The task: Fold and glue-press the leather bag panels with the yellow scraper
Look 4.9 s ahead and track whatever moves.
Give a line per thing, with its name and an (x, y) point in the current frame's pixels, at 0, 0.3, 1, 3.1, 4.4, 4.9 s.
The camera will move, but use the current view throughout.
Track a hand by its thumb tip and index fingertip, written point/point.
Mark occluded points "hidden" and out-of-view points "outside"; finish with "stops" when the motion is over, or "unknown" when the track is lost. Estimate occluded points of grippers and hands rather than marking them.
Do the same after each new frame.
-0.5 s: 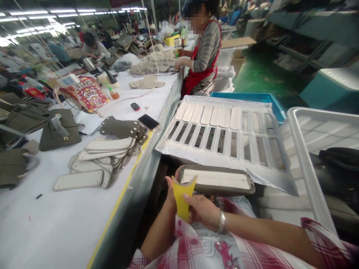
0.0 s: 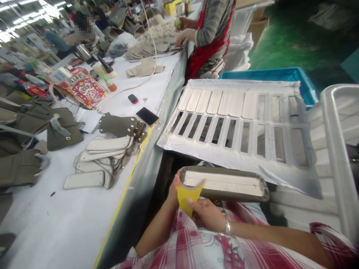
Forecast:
yellow scraper: (188, 198) (193, 194) (196, 198) (176, 156) (198, 155) (256, 156)
olive leather bag: (224, 185) (224, 185) (228, 183) (219, 191) (223, 188) (217, 186)
left hand: (176, 174)/(186, 169) (181, 173)/(187, 169) (203, 163)/(194, 158) (179, 180)/(183, 171) (180, 175)/(185, 168) (177, 173)/(182, 167)
right hand: (187, 199)/(188, 214) (189, 196)/(191, 213) (191, 195)/(193, 207) (171, 158)/(174, 163) (183, 155)/(188, 164) unknown

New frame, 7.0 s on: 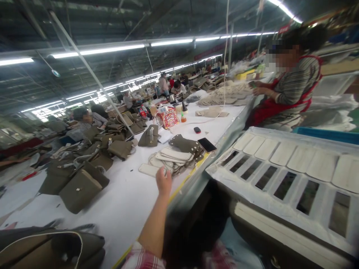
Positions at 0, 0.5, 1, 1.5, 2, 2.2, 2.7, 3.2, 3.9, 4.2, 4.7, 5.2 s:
oblong olive leather panel with pale backing: (151, 171) (141, 162) (303, 257) (300, 238) (291, 233) (288, 231) (291, 233) (300, 233) (301, 236) (302, 236) (301, 238) (298, 236)
left hand: (173, 174)/(171, 169) (143, 170)/(145, 170) (245, 223)/(238, 218) (243, 210)/(235, 215) (240, 206)/(232, 212) (239, 206)/(232, 211) (240, 209)/(232, 213) outside/(356, 250) outside outside outside outside

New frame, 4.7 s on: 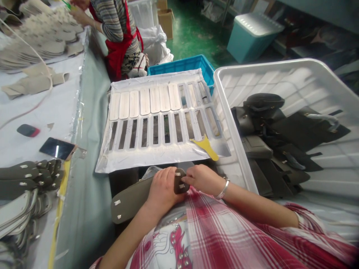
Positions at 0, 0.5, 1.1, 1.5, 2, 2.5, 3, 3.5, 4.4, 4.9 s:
oblong olive leather panel with pale backing: (148, 196) (147, 196) (146, 195) (147, 197) (144, 198) (146, 194) (145, 193) (147, 193) (139, 198) (138, 201)
left hand: (182, 190)/(178, 169) (183, 196)/(179, 173) (182, 193)/(181, 178) (180, 195)/(181, 180) (180, 196)/(178, 179) (180, 191)/(178, 178) (180, 190)/(178, 176) (183, 193)/(181, 178) (107, 211)/(104, 222) (108, 213)/(104, 224)
right hand: (184, 178)/(192, 185) (184, 179)/(191, 186) (182, 179)/(189, 177) (182, 181)/(184, 172) (183, 183)/(183, 174) (183, 177)/(190, 183) (181, 178)/(189, 183) (183, 177)/(191, 180) (125, 217)/(115, 194) (126, 219)/(115, 196)

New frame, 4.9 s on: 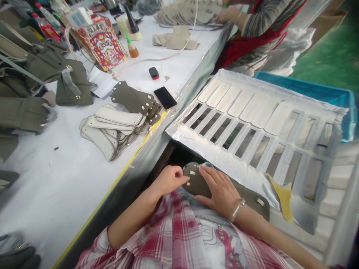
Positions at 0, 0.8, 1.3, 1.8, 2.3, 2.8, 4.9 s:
oblong olive leather panel with pale backing: (223, 194) (222, 193) (219, 192) (224, 192) (230, 194) (225, 191) (242, 213)
left hand: (190, 178)/(181, 182) (189, 176)/(192, 165) (197, 190)/(198, 164) (203, 195)/(212, 173) (203, 196)/(211, 176) (202, 196)/(212, 175) (224, 171)/(219, 150)
right hand: (197, 195)/(199, 170) (188, 190)/(193, 166) (218, 205)/(222, 176) (221, 205)/(224, 178) (206, 199)/(210, 175) (215, 203)/(219, 177) (291, 202)/(308, 175)

